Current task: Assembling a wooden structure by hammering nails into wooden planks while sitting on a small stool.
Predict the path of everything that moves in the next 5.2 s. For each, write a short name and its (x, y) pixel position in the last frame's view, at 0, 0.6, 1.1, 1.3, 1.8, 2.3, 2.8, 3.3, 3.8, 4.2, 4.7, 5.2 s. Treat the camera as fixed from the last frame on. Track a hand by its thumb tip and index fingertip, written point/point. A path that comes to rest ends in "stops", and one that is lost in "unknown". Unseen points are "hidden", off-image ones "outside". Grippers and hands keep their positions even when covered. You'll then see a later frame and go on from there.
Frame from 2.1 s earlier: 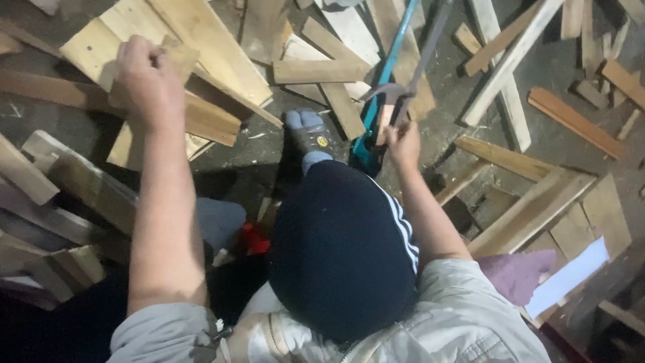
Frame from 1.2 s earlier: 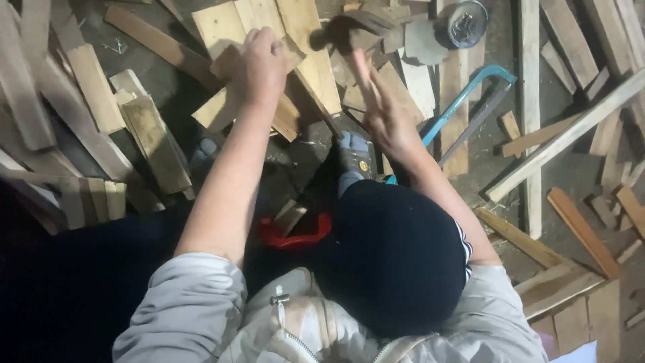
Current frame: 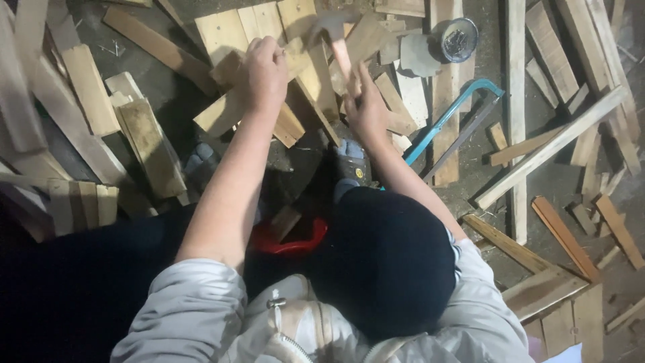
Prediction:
claw hammer: (348, 73) (287, 50) stops
short pale wooden slat: (250, 93) (251, 92) (248, 94) (246, 97) (238, 99) (230, 103) (238, 108) (231, 105) (231, 102) (236, 104) (234, 108) (240, 105)
wide tan wooden plank: (316, 109) (316, 109) (316, 109) (302, 107) (299, 122) (296, 139) stops
left hand: (272, 52)/(274, 64) (288, 55)/(284, 58) (289, 56)/(290, 63) (282, 64)/(278, 75) (275, 71)/(270, 81) (269, 74)/(272, 77) (268, 74)/(280, 72) (264, 73)/(277, 74) (270, 69)/(271, 80) (278, 71)/(273, 69) (274, 72)/(273, 74) (273, 73)/(273, 79)
right hand: (346, 96)/(362, 62) (343, 86)/(341, 69) (307, 143)/(326, 116) (307, 134)/(313, 135) (296, 118)/(304, 100) (279, 68)/(284, 71) (287, 72)/(283, 75) (280, 69)/(285, 74) (280, 68)/(293, 71) (275, 65)/(287, 75) (280, 73)/(277, 73) (311, 80)/(318, 79)

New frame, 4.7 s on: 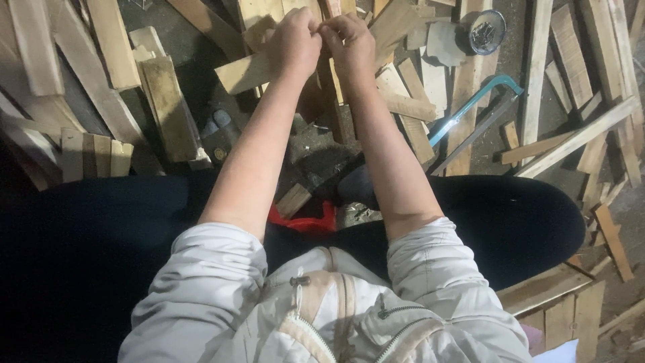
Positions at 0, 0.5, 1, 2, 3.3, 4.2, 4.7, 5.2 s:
claw hammer: (333, 10) (333, 10) (366, 41) (378, 81) (362, 88) (361, 83) (356, 85) (354, 85)
left hand: (313, 34)/(313, 35) (313, 33)/(314, 38) (312, 35)/(314, 38) (315, 30)/(316, 37) (306, 30)/(299, 49) (300, 25)/(290, 40) (304, 37)/(294, 44) (300, 32)/(301, 39)
right hand: (323, 31)/(321, 31) (349, 46)/(355, 47) (362, 64)/(364, 60) (386, 59)/(379, 52) (357, 96)/(375, 60) (359, 93)/(373, 60) (356, 94)/(365, 56) (351, 100)/(360, 57)

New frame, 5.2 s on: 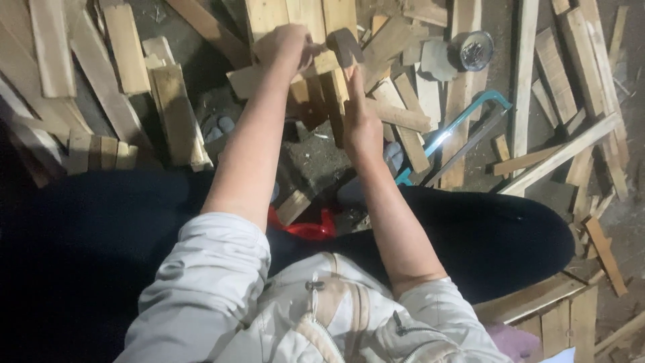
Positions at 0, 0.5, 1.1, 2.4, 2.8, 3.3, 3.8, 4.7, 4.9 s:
claw hammer: (354, 91) (382, 95) (363, 98) (358, 102) stops
left hand: (303, 45)/(304, 52) (321, 49)/(304, 61) (314, 46)/(298, 60) (327, 42)/(322, 53) (325, 42)/(318, 55) (319, 43)/(314, 60) (318, 45)/(312, 54) (323, 48)/(318, 53) (322, 47)/(320, 48)
right hand: (350, 107)/(359, 67) (374, 101)/(393, 69) (357, 106)/(371, 76) (342, 109)/(354, 114) (344, 114)/(352, 118) (343, 115)/(345, 113) stops

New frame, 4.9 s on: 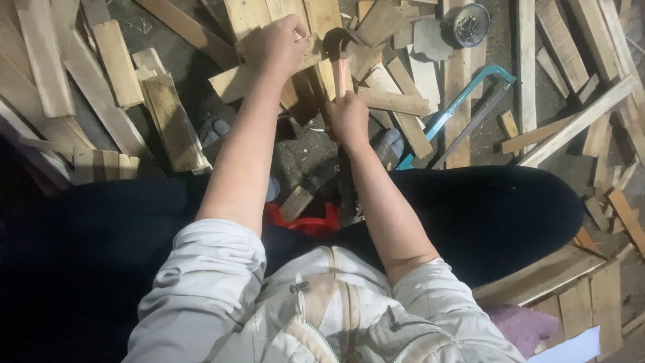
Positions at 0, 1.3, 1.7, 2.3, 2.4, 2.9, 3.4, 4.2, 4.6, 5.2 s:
left hand: (305, 39)/(302, 41) (293, 34)/(308, 44) (304, 38)/(302, 46) (294, 36)/(305, 42) (296, 39)/(305, 43) (288, 38)/(304, 45) (302, 31)/(310, 44) (307, 31)/(308, 47) (309, 32)/(308, 48) (300, 36)/(304, 48)
right hand: (334, 105)/(335, 106) (343, 86)/(340, 94) (346, 88)/(357, 56) (342, 93)/(351, 55) (340, 91)/(348, 55) (343, 109)/(352, 74) (338, 111)/(345, 75) (340, 109)/(348, 75) stops

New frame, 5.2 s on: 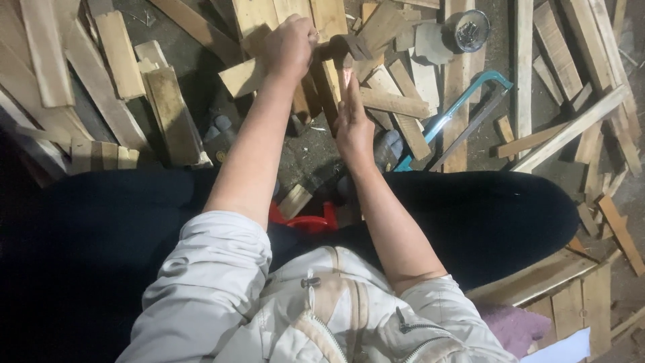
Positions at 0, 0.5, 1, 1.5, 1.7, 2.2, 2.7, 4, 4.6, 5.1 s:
claw hammer: (348, 91) (349, 78) (360, 68) (361, 70) (362, 82) (349, 94) (355, 94) (397, 112) stops
short pale wooden slat: (272, 66) (276, 67) (276, 64) (276, 64) (277, 65) (274, 69) (280, 57) (343, 97) (369, 74) (375, 72)
left hand: (305, 35)/(308, 47) (311, 33)/(310, 45) (302, 42)/(305, 49) (310, 31)/(310, 46) (301, 36)/(309, 46) (300, 44)/(306, 54) (291, 34)/(294, 36) (351, 74)/(349, 80) (363, 76)/(360, 66) (367, 90)/(375, 64)
right hand: (343, 110)/(355, 74) (350, 93)/(356, 54) (363, 83)/(367, 47) (355, 83)/(369, 49) (358, 92)/(371, 59) (347, 99)/(359, 73) (352, 99)/(363, 73) (358, 72)/(355, 78) (383, 72)/(370, 81) (400, 64)/(406, 83)

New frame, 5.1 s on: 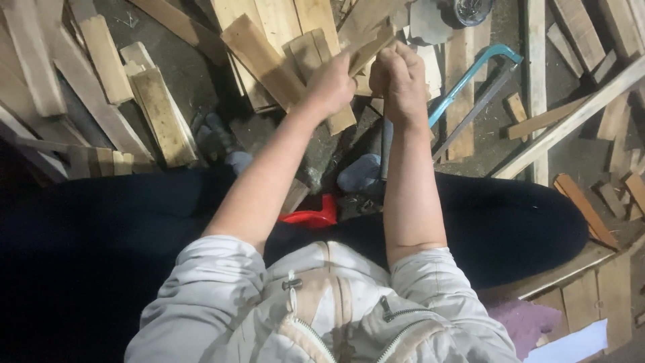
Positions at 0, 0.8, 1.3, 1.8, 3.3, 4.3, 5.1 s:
short pale wooden slat: (358, 61) (226, 77) (256, 47) (255, 30) (241, 89) (213, 74) (300, 50)
orange-brown wooden plank: (264, 63) (264, 63) (288, 77) (231, 35) (246, 101) (218, 81) (302, 61)
wide tan wooden plank: (317, 73) (317, 73) (320, 67) (338, 54) (298, 86) (294, 88) (306, 86)
left hand: (353, 80)/(361, 51) (239, 64)/(227, 69) (294, 67)/(238, 45) (265, 59)/(233, 28) (229, 79)/(231, 72) (191, 64)/(187, 60) (281, 69)/(296, 28)
right hand: (380, 51)/(388, 71) (501, 4)/(501, 4) (314, 119)/(346, 73) (314, 101)/(359, 65) (343, 81)/(343, 75) (343, 85)/(344, 82) (347, 85)/(345, 82)

